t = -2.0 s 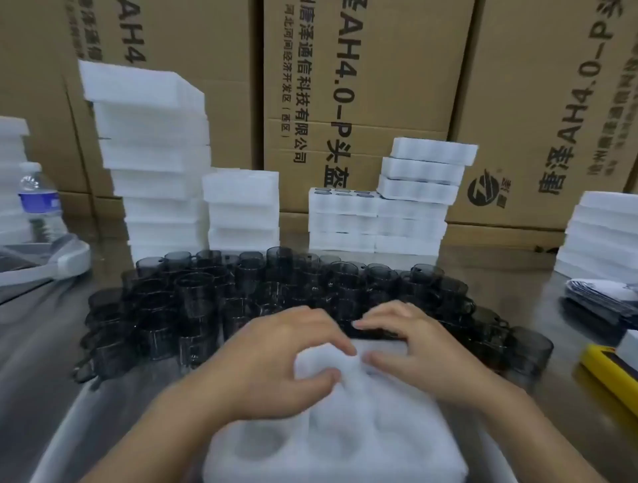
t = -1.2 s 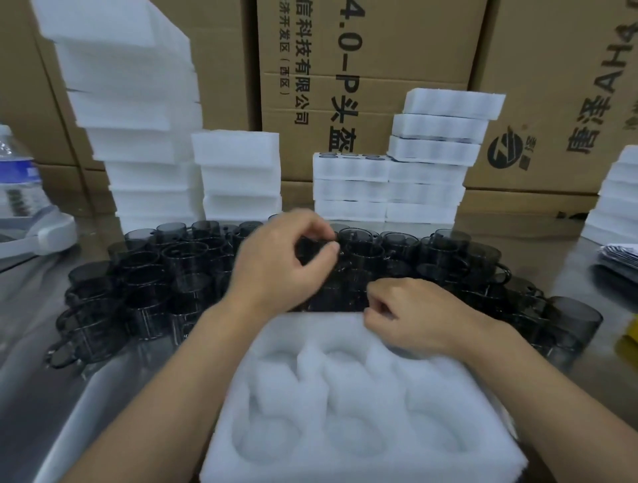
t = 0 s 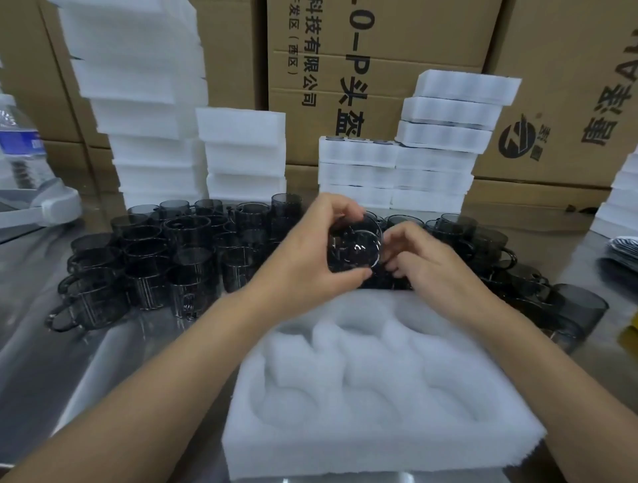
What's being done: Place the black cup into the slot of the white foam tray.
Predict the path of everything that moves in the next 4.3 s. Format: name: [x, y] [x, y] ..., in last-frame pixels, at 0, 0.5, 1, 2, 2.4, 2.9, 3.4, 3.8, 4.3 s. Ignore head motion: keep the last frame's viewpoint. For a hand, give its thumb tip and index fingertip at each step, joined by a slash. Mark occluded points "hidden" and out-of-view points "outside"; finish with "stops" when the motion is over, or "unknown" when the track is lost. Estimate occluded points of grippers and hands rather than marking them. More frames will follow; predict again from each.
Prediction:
black glass cup: [354, 247] [360, 244] [368, 240] [376, 231] [352, 222] [299, 288] [295, 302] [293, 303] [291, 308]
left hand: [368, 272]/[361, 217] [367, 275]/[358, 200] [367, 271]/[364, 212] [359, 255]/[330, 243] [340, 279]/[319, 253] [259, 333]/[257, 297] [285, 300]/[282, 279] [275, 298]/[282, 286] [272, 311]/[282, 291]
right hand: [391, 261]/[374, 249] [382, 276]/[356, 215] [379, 266]/[375, 215] [362, 266]/[352, 200] [325, 233]/[337, 179] [310, 296]/[297, 247] [299, 323]/[276, 268] [294, 330]/[263, 270] [295, 326]/[277, 286]

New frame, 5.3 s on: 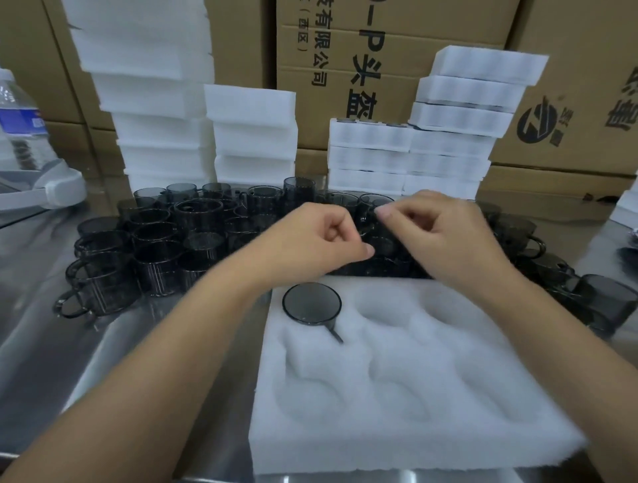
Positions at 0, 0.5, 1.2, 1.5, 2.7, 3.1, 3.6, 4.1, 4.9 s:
black glass cup: [384, 246] [392, 242] [379, 220] [384, 223] [385, 221] [398, 240] [387, 286] [385, 293] [382, 297]
left hand: [376, 250]/[353, 253] [359, 224]/[350, 228] [369, 220]/[355, 197] [370, 237]/[362, 204] [367, 202]/[370, 219] [395, 242]/[396, 234] [390, 240]/[391, 259] [379, 281]/[391, 273] [371, 303]/[380, 260]
right hand: [375, 210]/[372, 224] [391, 238]/[388, 223] [384, 245]/[388, 240] [367, 259]/[398, 182] [373, 242]/[382, 182] [367, 271]/[367, 201] [380, 309]/[362, 254] [378, 327]/[369, 270] [390, 257]/[393, 282]

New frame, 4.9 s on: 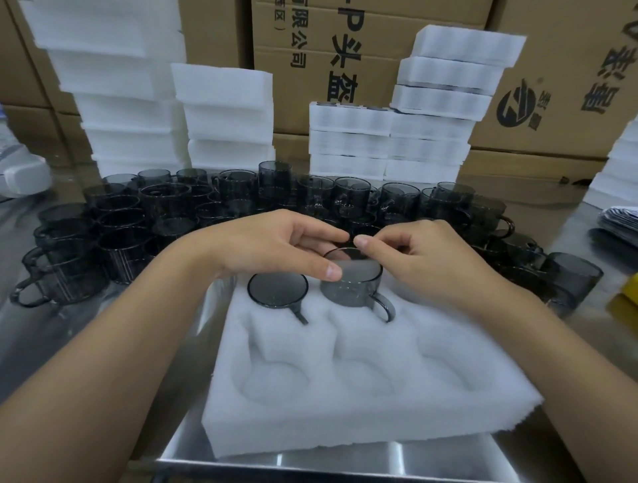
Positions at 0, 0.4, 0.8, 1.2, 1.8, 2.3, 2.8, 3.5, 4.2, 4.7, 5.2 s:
black glass cup: [439, 208] [439, 208] [439, 208] [439, 208] [447, 209] [450, 187] [390, 200] [367, 213] [367, 208] [416, 238] [422, 271]
left hand: [337, 283]/[352, 241] [341, 287]/[365, 254] [338, 302]/[363, 254] [344, 304]/[364, 255] [343, 301]/[365, 259] [347, 278]/[365, 255] [366, 227]/[359, 202] [350, 229]/[375, 221] [355, 207]/[371, 209] [366, 227]/[368, 211] [369, 249]/[380, 225]
right hand: [358, 237]/[363, 263] [352, 249]/[369, 266] [343, 271]/[363, 266] [339, 276]/[364, 263] [434, 222]/[443, 192] [438, 194]/[451, 185] [370, 227]/[385, 218] [357, 246]/[381, 171] [359, 241]/[378, 168] [421, 226]/[404, 212] [422, 283]/[407, 248]

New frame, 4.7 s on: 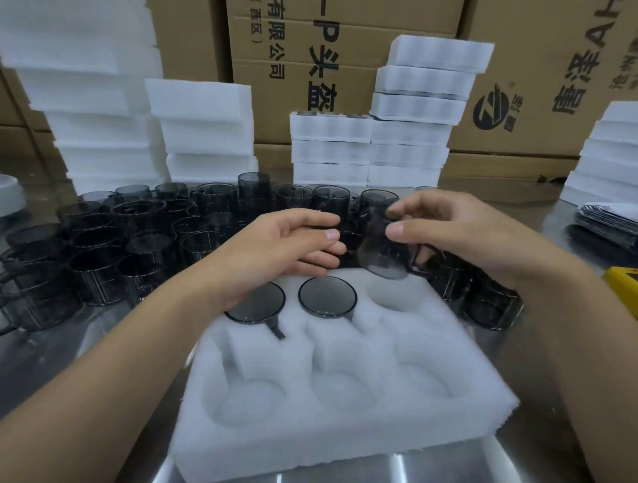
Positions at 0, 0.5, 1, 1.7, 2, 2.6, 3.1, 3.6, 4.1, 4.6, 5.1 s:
black glass cup: [389, 246] [397, 278] [399, 281] [397, 288] [396, 292] [387, 295] stops
black glass cup: hidden hidden hidden hidden hidden [377, 241] [374, 242] [339, 213] [322, 223] [321, 226] [319, 211]
left hand: [339, 236]/[344, 220] [344, 258]/[356, 234] [362, 311]/[398, 265] [370, 317]/[403, 282] [362, 313]/[393, 293] [298, 206]/[312, 214] [301, 218]/[316, 230] [303, 194]/[318, 208] [315, 206]/[317, 212] [295, 232]/[303, 198] [301, 235]/[301, 187]
right hand: [392, 233]/[379, 219] [397, 290]/[383, 255] [409, 239]/[397, 259] [402, 280]/[401, 271] [396, 287]/[407, 272] [380, 237]/[396, 253] [383, 241]/[399, 254] [364, 202]/[363, 218] [336, 255]/[339, 245] [342, 255]/[334, 241] [318, 248]/[311, 191]

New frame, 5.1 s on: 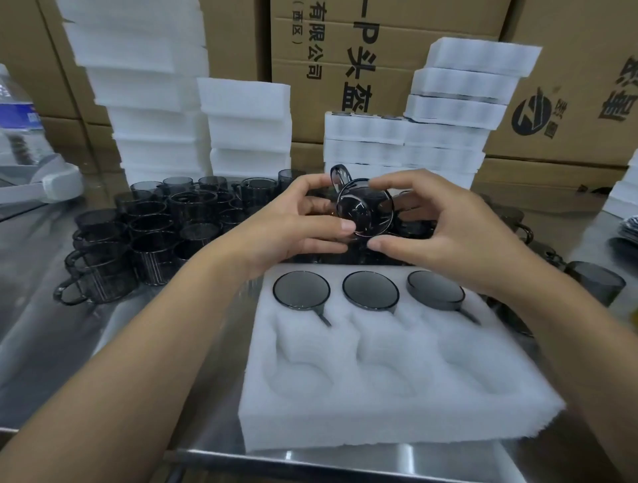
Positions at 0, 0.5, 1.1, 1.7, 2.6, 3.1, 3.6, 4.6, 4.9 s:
black glass cup: [364, 209] [343, 253] [305, 341] [302, 351] [302, 360] stops
black glass cup: hidden hidden hidden hidden hidden [372, 245] [371, 245] [369, 208] [368, 211]
left hand: [349, 231]/[349, 185] [314, 240]/[312, 204] [272, 331]/[294, 243] [279, 383]/[294, 249] [308, 364]/[334, 237] [339, 243]/[354, 236] [335, 241]/[332, 253] [359, 196]/[361, 189] [346, 188]/[350, 199]
right hand: [366, 243]/[365, 189] [339, 290]/[334, 203] [297, 384]/[276, 297] [301, 307]/[290, 257] [300, 318]/[295, 268] [376, 219]/[372, 247] [376, 227]/[378, 262] [393, 216]/[387, 215] [377, 223]/[389, 219]

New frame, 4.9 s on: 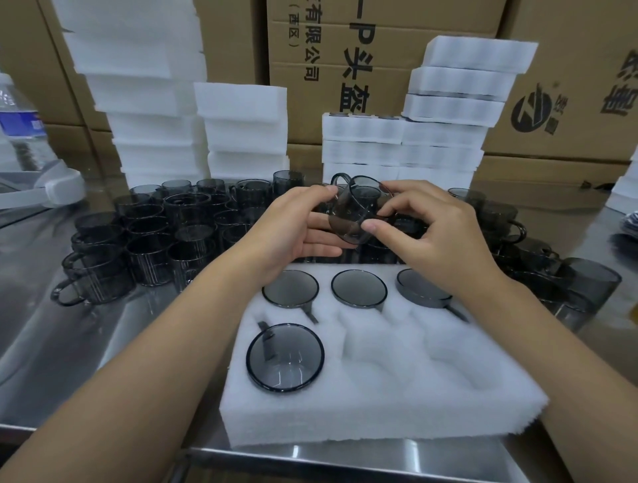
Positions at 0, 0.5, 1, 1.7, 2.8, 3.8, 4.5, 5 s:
black glass cup: [357, 209] [362, 213] [360, 219] [369, 207] [385, 336] [382, 346] [380, 356] [381, 356]
left hand: [335, 187]/[340, 198] [344, 182]/[352, 199] [339, 193]/[350, 199] [338, 186]/[348, 199] [333, 297]/[378, 239] [345, 349]/[394, 289] [345, 359]/[404, 287] [324, 244]/[340, 253]
right hand: [365, 222]/[378, 218] [358, 247]/[381, 186] [353, 257]/[368, 165] [373, 226]/[381, 161] [419, 362]/[362, 294] [403, 328]/[360, 272] [384, 344]/[347, 265] [386, 344]/[351, 272]

